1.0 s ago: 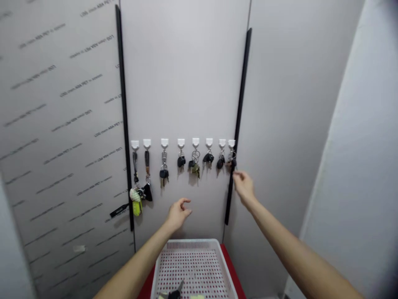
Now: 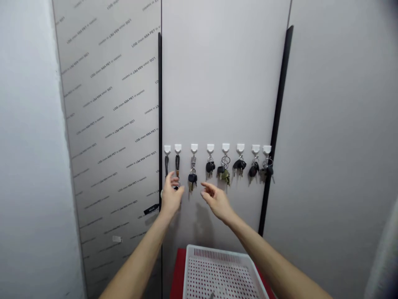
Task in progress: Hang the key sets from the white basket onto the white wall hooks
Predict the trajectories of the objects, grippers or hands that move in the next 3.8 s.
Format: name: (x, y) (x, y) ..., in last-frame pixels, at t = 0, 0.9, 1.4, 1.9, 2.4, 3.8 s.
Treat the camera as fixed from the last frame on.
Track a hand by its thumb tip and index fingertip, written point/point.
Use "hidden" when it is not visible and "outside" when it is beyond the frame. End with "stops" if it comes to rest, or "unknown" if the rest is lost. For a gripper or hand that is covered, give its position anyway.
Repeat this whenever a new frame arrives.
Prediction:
black lanyard key set with neon green tag: (167, 173) (176, 186) (219, 283) (213, 276) stops
black car key with braided strap: (177, 176) (184, 181) (217, 263) (218, 292) stops
key set with silver metal clip: (193, 176) (204, 163) (208, 164) (208, 157) (199, 167) (242, 291)
small bunch of black-headed keys: (210, 167) hidden hidden hidden hidden (214, 152)
key set with brass charms: (224, 172) (224, 172) (224, 172) (224, 172) (224, 172) (220, 183)
bunch of wide black-headed keys: (239, 166) (239, 166) (239, 166) (239, 166) (239, 166) (229, 173)
left hand: (183, 184)/(174, 170) (191, 162)/(189, 164) (216, 273)/(222, 267) outside/(216, 279) (204, 298)/(214, 277) (214, 156)/(212, 164)
right hand: (203, 191)/(200, 182) (202, 152)/(201, 157) (204, 153)/(203, 158) (203, 151)/(203, 153) (192, 160)/(196, 167) (218, 173)/(220, 175)

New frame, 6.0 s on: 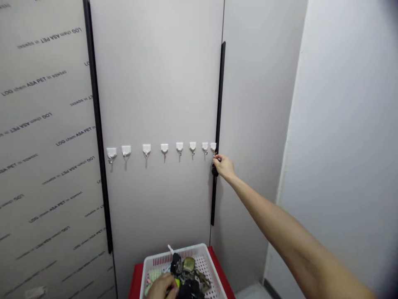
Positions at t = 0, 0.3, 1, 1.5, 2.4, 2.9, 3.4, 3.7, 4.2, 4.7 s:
black lanyard key set with neon green tag: (174, 282) (174, 282) (174, 282) (174, 282) (174, 282) (170, 289) (171, 277) (169, 276) (163, 268) (140, 237)
black and silver keys on ring: (215, 168) (221, 154) hidden hidden hidden hidden hidden hidden hidden hidden
right hand: (215, 160)/(214, 159) (221, 144)/(219, 145) (200, 249)/(203, 266) (200, 198)/(201, 221) (177, 285)/(176, 283) (188, 277)/(188, 279) outside (185, 256)/(183, 260) (155, 230)/(155, 238) (128, 202)/(130, 199)

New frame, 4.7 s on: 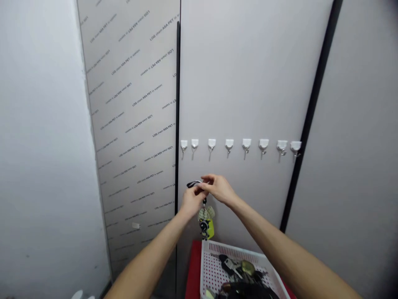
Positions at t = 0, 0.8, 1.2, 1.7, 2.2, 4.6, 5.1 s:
black lanyard key set with neon green tag: (206, 218) (186, 190) (181, 194) (184, 188) stops
black car key with braided strap: (239, 290) (239, 290) (239, 290) (239, 290) (236, 290) (197, 181) (197, 183)
left hand: (208, 192)/(208, 193) (185, 166)/(186, 169) (183, 170)/(184, 175) (204, 232)/(207, 226) (226, 286)/(232, 279) (194, 153)/(195, 165) (196, 177)/(196, 175)
right hand: (201, 186)/(200, 184) (179, 152)/(185, 154) (178, 159)/(183, 160) (227, 245)/(225, 245) (244, 291)/(241, 285) (192, 151)/(191, 157) (196, 166)/(198, 173)

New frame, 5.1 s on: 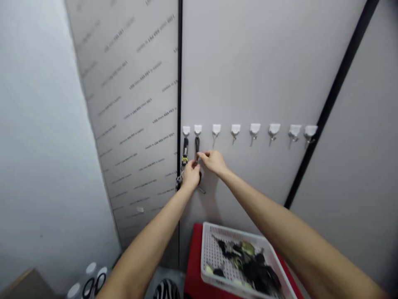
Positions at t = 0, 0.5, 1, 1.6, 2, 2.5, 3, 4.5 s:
small bunch of black-headed keys: hidden hidden hidden (230, 255) (230, 255) (230, 255) (230, 255) (232, 224)
key set with brass charms: (247, 250) (247, 250) (245, 242) (240, 210) (227, 195) (216, 148) (213, 157) (213, 157)
left hand: (199, 164)/(199, 162) (229, 247)/(231, 240) (228, 254)/(231, 247) (235, 211)/(234, 213) (226, 174)/(226, 178) (214, 134)/(217, 133) (222, 200)/(224, 195) (231, 216)/(232, 214)
right hand: (199, 153)/(200, 160) (252, 253)/(247, 248) (245, 238)/(245, 245) (252, 199)/(248, 200) (226, 176)/(225, 184) (220, 135)/(218, 137) (235, 198)/(229, 196) (235, 220)/(234, 223)

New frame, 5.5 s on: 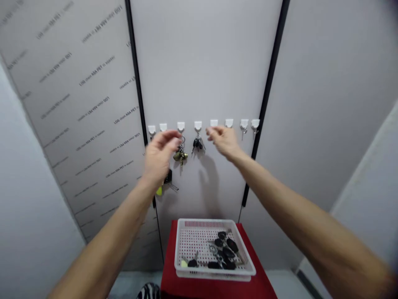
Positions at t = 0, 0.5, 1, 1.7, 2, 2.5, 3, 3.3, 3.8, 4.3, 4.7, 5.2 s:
key set with silver metal clip: hidden (220, 256) (220, 256) (211, 223) (217, 164) (216, 154) (213, 156) stops
black and silver keys on ring: hidden (221, 239) (221, 239) (221, 239) (221, 239) (221, 239) (221, 239) (222, 242) (214, 221) (225, 179) (230, 144) (229, 146)

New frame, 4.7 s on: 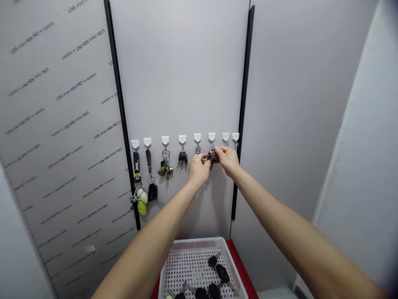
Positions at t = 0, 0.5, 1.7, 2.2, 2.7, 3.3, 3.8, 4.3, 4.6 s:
bunch of wide black-headed keys: (208, 292) (208, 292) (208, 292) (208, 292) (208, 292) (201, 289) (217, 230) (240, 154) (237, 151)
key set with black oval fob: (220, 269) (220, 269) (217, 218) (231, 156) (226, 157) stops
left hand: (209, 162)/(209, 156) (206, 190)/(209, 185) (212, 220)/(215, 217) (229, 175)/(226, 163) (211, 207)/(212, 199) outside/(198, 292) (215, 241)/(218, 226) (238, 173)/(236, 160) (231, 182)/(229, 170)
right hand: (214, 148)/(210, 150) (220, 164)/(218, 163) (219, 210)/(217, 212) (230, 145)/(228, 148) (233, 159)/(232, 155) (208, 287)/(206, 289) (219, 220)/(219, 223) (240, 145)/(239, 146) (240, 144)/(238, 145)

